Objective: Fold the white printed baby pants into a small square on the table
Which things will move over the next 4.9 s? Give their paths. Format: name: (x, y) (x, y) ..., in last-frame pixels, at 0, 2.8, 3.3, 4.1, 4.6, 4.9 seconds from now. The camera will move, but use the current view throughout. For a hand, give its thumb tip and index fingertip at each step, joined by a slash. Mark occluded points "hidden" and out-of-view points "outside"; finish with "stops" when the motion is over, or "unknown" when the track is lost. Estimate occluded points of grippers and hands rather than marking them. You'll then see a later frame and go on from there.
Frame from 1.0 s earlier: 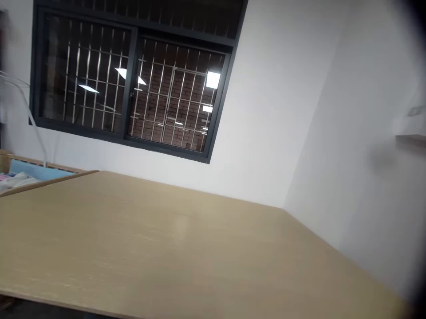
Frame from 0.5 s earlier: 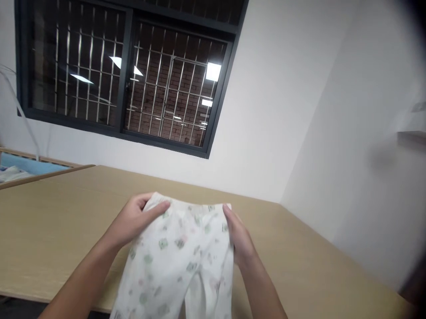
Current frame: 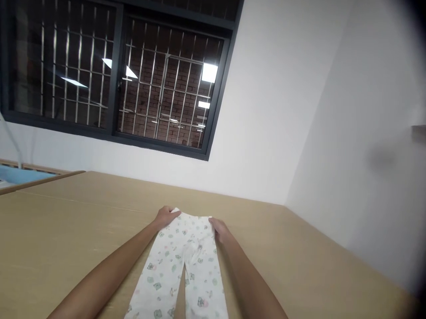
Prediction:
white printed baby pants: (184, 259) (180, 261) (180, 262) (181, 263) (182, 270) (184, 250)
right hand: (209, 220)/(209, 221) (167, 266)/(162, 243) (177, 223)/(176, 212) (203, 266)/(190, 250) (189, 286)/(185, 279) (194, 241)/(195, 249)

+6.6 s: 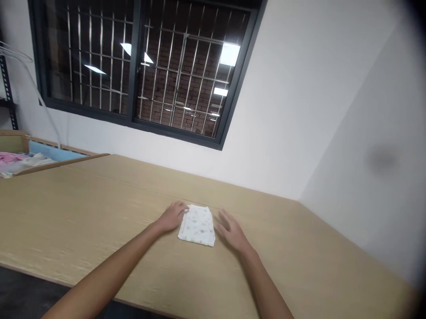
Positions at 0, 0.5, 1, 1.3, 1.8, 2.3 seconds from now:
left hand: (186, 210)/(190, 211) (186, 237)/(191, 231) (193, 213)/(195, 214) (189, 214)/(190, 216) (202, 220)/(201, 214) (198, 224)/(200, 218)
right hand: (217, 222)/(220, 211) (209, 239)/(206, 232) (213, 215)/(210, 211) (212, 217)/(210, 218) (200, 224)/(197, 213) (202, 225)/(201, 218)

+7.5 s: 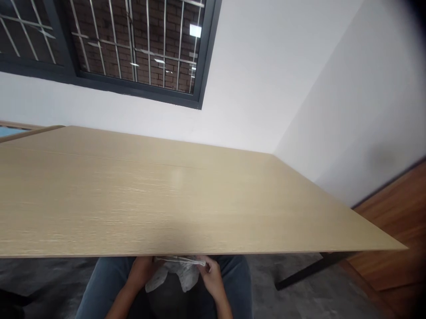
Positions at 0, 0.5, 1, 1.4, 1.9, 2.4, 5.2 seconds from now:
white printed baby pants: (174, 270) (183, 291) (170, 276) (175, 197) (185, 196) (184, 192) (177, 186)
left hand: (160, 258)/(161, 244) (153, 282)/(154, 283) (96, 223)/(93, 255) (154, 134)/(145, 150) (175, 157)/(174, 154) (232, 234)/(225, 218) (170, 208)/(179, 201)
right hand: (196, 263)/(195, 259) (213, 291)/(215, 300) (237, 248)/(231, 257) (210, 135)/(205, 143) (204, 163)/(206, 164) (204, 168)/(209, 169) (175, 164)/(172, 158)

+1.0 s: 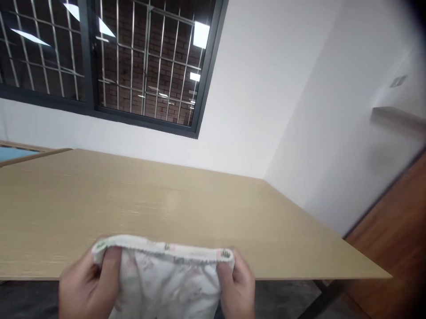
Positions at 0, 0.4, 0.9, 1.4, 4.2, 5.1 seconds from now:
white printed baby pants: (166, 279) (171, 219) (179, 219) (178, 215) (172, 209) (170, 210)
left hand: (117, 235)/(107, 264) (158, 165)/(149, 178) (172, 181)/(171, 179) (220, 256)/(214, 242) (165, 230)/(174, 222) (159, 231)/(165, 223)
right hand: (216, 256)/(213, 268) (201, 168)/(198, 173) (197, 188)/(199, 189) (197, 192)/(201, 193) (171, 188)/(169, 182) (178, 226)/(177, 223)

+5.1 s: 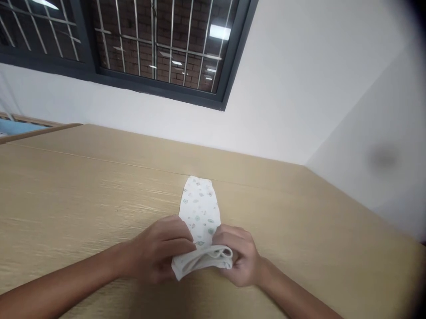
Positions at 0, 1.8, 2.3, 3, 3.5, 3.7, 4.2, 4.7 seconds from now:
white printed baby pants: (200, 226) (203, 205) (204, 204) (202, 201) (204, 204) (205, 208) (203, 204) (204, 209)
left hand: (185, 267)/(195, 254) (191, 206)/(194, 194) (187, 217)/(194, 214) (193, 214)/(195, 214) (194, 212)/(196, 213) (193, 228)/(195, 215) (186, 212)/(191, 210) (188, 191)/(190, 183)
right hand: (217, 259)/(216, 256) (219, 218)/(216, 200) (217, 230)/(212, 215) (216, 221)/(214, 221) (225, 225)/(228, 224) (225, 225)/(222, 222) (220, 227)/(214, 212) (225, 201)/(221, 195)

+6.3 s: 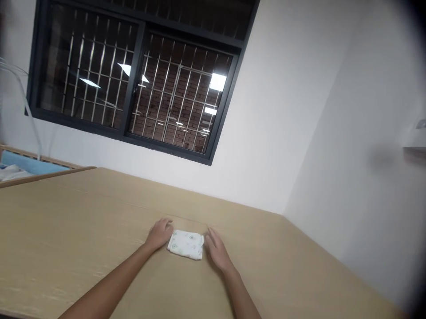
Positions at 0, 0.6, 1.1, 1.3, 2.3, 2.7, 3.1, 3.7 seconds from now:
left hand: (171, 226)/(172, 222) (188, 238)/(192, 235) (193, 233)/(191, 241) (192, 232)/(190, 242) (194, 232)/(193, 241) (194, 232)/(192, 242) (194, 233)/(192, 243) (196, 235)/(193, 244)
right hand: (207, 235)/(207, 227) (199, 234)/(196, 227) (194, 235)/(193, 236) (195, 235)/(195, 236) (195, 234)/(195, 234) (194, 235)/(196, 235) (194, 235)/(197, 235) (195, 237)/(197, 240)

